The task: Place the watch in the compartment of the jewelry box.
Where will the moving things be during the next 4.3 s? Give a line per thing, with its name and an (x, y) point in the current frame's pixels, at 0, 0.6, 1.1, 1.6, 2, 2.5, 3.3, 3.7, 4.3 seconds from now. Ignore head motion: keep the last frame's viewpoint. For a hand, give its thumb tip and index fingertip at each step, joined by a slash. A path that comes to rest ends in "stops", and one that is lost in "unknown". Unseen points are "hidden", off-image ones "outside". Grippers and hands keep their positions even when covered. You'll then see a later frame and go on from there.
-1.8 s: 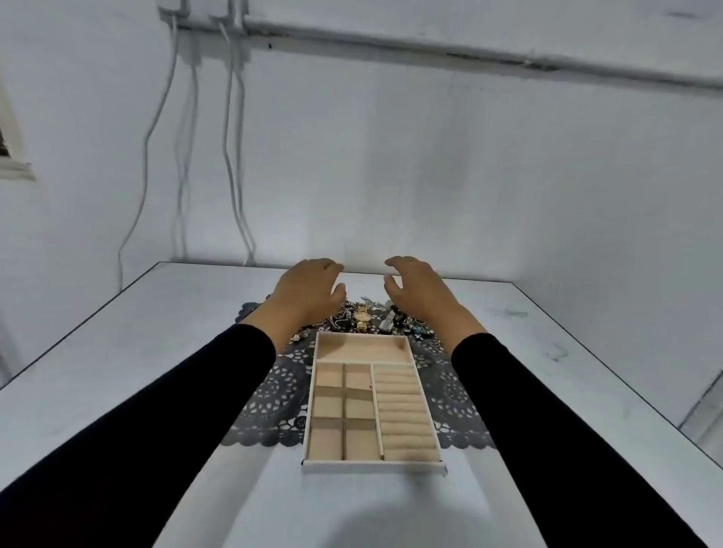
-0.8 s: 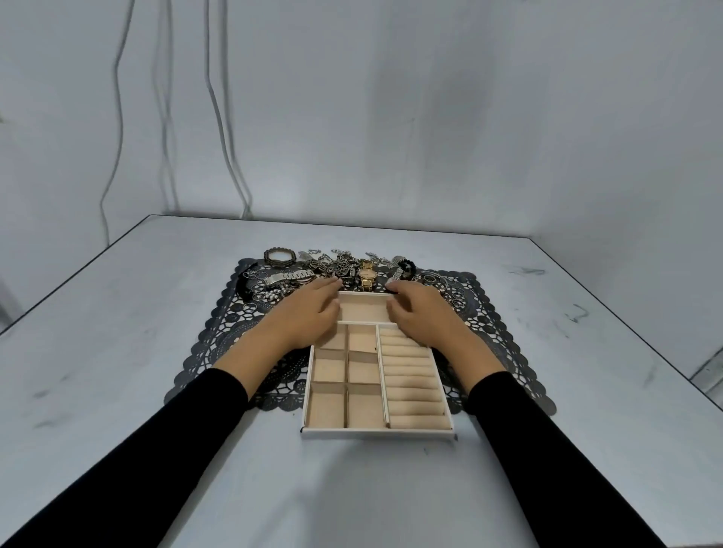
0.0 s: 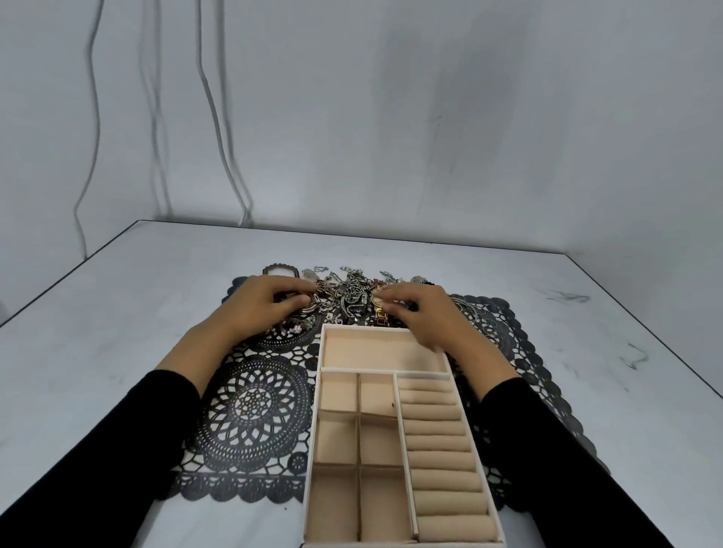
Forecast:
gold watch: (380, 306) (381, 308) (380, 306) (381, 305) (382, 304) (382, 300) (384, 301) (387, 291) (384, 292)
silver watch with large white face: hidden hidden (291, 299) (304, 288) (298, 286) (303, 278) (305, 279) (299, 267) (296, 273)
left hand: (308, 300)/(320, 286) (309, 311)/(314, 293) (310, 295)/(315, 284) (298, 281)/(315, 275) (288, 273)/(307, 278) (292, 266)/(307, 265) (303, 273)/(309, 267) (291, 262)/(301, 257) (292, 272)/(300, 257)
right hand: (382, 306)/(372, 293) (382, 302)/(374, 292) (384, 302)/(375, 290) (382, 302)/(372, 290) (380, 304)/(368, 295) (385, 305)/(372, 291) (383, 306)/(378, 299) (387, 293)/(383, 282) (390, 282)/(386, 265)

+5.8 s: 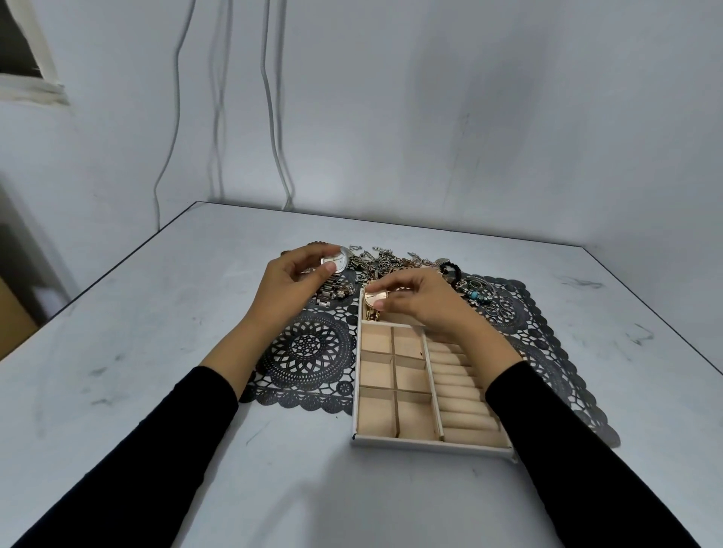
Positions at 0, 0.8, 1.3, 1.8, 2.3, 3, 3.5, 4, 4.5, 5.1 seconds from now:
silver watch with large white face: (336, 262) (328, 257) (333, 261) (337, 264) (349, 263) (401, 273) (406, 290) (402, 297) (402, 301) (398, 305)
left hand: (333, 264)/(339, 249) (327, 261)/(331, 244) (333, 265)/(336, 247) (337, 268)/(340, 250) (349, 269)/(350, 251) (407, 277)/(407, 255) (413, 298)/(416, 275) (402, 297)/(408, 282) (402, 302)/(410, 285) (396, 304)/(403, 288)
right hand: (376, 307)/(370, 289) (377, 306)/(370, 287) (374, 303)/(369, 287) (374, 303)/(370, 287) (477, 294)/(469, 283) (498, 355)/(491, 337) stops

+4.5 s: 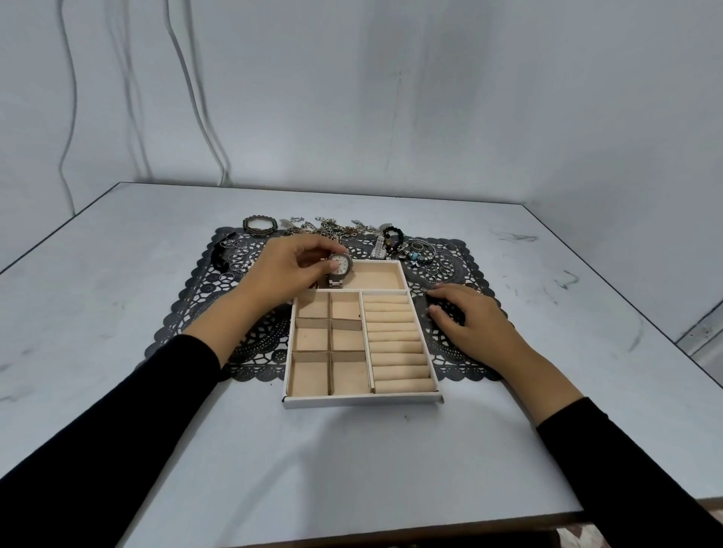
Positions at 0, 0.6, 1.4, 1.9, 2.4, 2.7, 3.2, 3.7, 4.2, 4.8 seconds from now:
silver watch with square face: (380, 245) (380, 245) (380, 245) (380, 245) (380, 245) (380, 245) (380, 245) (377, 246) (377, 244) (376, 224)
slim silver watch with dark round face: hidden hidden hidden hidden hidden hidden hidden (335, 240) (338, 240) (329, 206)
left hand: (337, 267)/(344, 249) (332, 270)/(339, 253) (333, 278)/(338, 262) (332, 278)/(337, 262) (309, 236)/(318, 230) (326, 235)/(334, 230) (341, 246)/(347, 234) (334, 239)/(344, 235) (336, 243)/(346, 240) (326, 213)/(330, 206)
right hand: (433, 309)/(427, 292) (432, 309)/(427, 292) (435, 304)/(427, 290) (434, 308)/(428, 292) (427, 264)/(423, 254) (390, 243)/(385, 232) (372, 259)/(368, 247) (379, 246)/(370, 240) (384, 243)/(369, 245) (383, 222)/(375, 214)

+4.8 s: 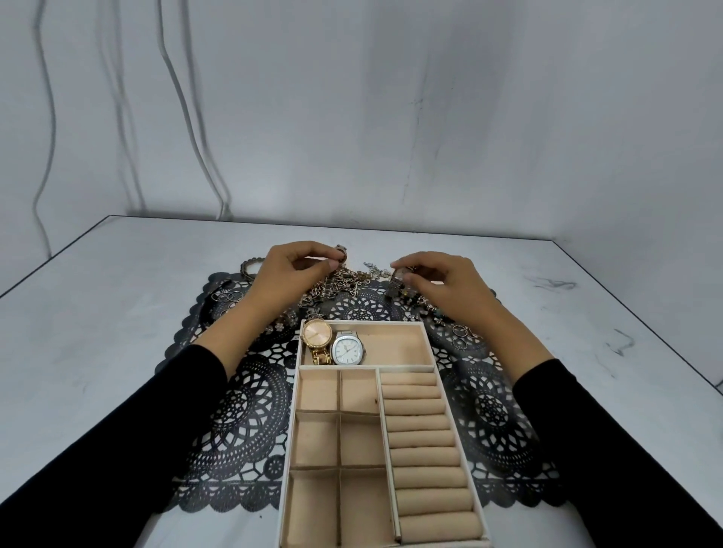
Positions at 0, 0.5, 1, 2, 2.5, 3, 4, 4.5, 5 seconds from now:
silver watch with square face: (396, 281) (394, 261) (385, 304) (378, 341) (374, 344) (375, 343) (368, 343) (369, 348) (369, 348)
slim silver watch with dark round face: (340, 255) (324, 244) (302, 260) (298, 301) (291, 293) (288, 291) (284, 290) (289, 288) (317, 290)
left hand: (336, 264)/(341, 256) (320, 253)/(325, 238) (299, 269)/(300, 251) (294, 305)/(297, 286) (288, 301)/(290, 281) (284, 297)/(287, 278) (281, 296)/(282, 277) (286, 296)/(286, 275) (314, 298)/(315, 279)
right hand: (403, 276)/(394, 267) (403, 250)/(394, 231) (397, 282)/(386, 265) (386, 324)/(374, 307) (380, 335)/(368, 319) (375, 332)/(364, 322) (371, 334)/(361, 320) (398, 322)/(391, 304) (457, 367)/(449, 338)

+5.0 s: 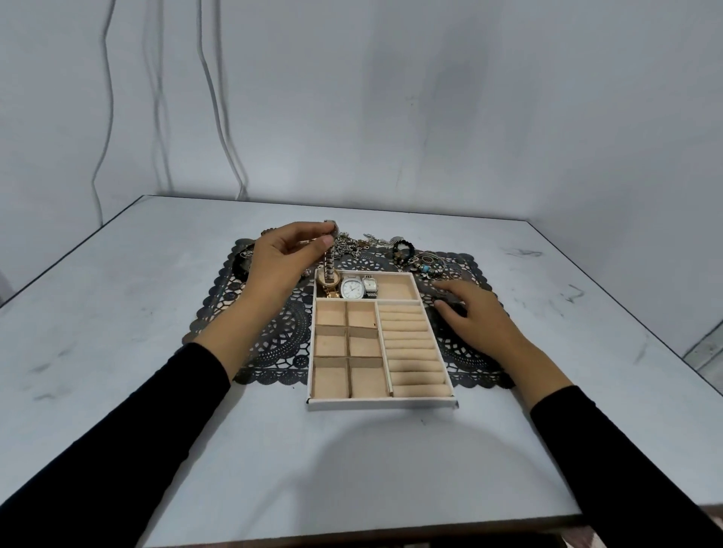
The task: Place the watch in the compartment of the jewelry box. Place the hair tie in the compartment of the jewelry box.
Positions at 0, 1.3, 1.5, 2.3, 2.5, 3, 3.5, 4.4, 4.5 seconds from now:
slim silver watch with dark round face: (331, 235) (387, 269) (390, 273) (384, 281) (386, 281) stops
left hand: (329, 241)/(330, 226) (392, 274)/(396, 254) (393, 281)/(397, 264) (388, 284)/(392, 266) (387, 287)/(393, 268) (387, 284)/(389, 273) (382, 276)/(387, 270) (288, 241)/(293, 234) (290, 245)/(293, 235)
right hand: (438, 303)/(432, 283) (452, 316)/(444, 300) (453, 316)/(444, 300) (453, 316)/(444, 301) (453, 316)/(444, 301) (453, 316)/(445, 302) (452, 316)/(444, 301) (404, 253)/(403, 241) (398, 255)/(397, 242)

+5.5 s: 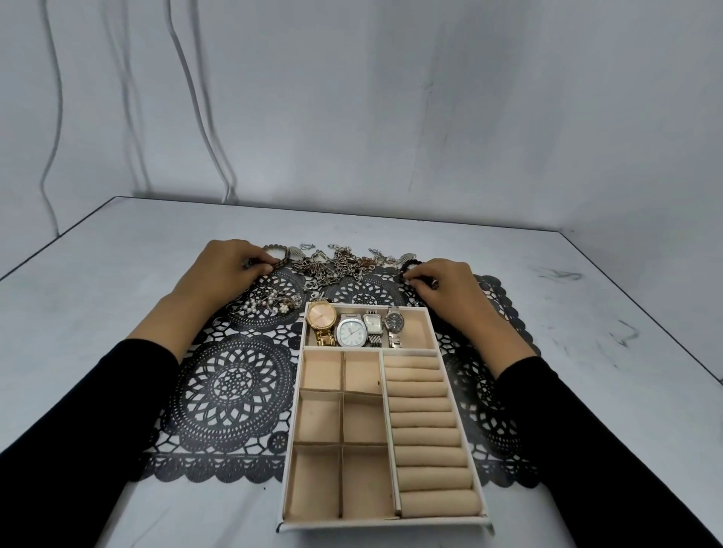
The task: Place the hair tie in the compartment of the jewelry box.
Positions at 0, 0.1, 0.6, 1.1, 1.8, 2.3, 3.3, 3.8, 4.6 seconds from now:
black beaded hair tie: (411, 270) (411, 271) (418, 263) (408, 251) (375, 336) (371, 354) (359, 364) stops
brown beaded hair tie: (273, 256) (273, 256) (267, 255) (263, 247) (253, 303) (257, 306) (252, 310) stops
left hand: (269, 267)/(274, 260) (268, 267)/(273, 261) (261, 242)/(266, 236) (262, 224)/(267, 219) (251, 260)/(256, 254) (253, 271)/(260, 266) stops
right hand: (414, 282)/(404, 277) (416, 275)/(408, 270) (428, 250)/(422, 243) (422, 234)/(416, 227) (393, 319)/(386, 309) (391, 340)/(377, 330) (371, 363)/(355, 360) (376, 361)/(354, 360) (367, 369)/(357, 355)

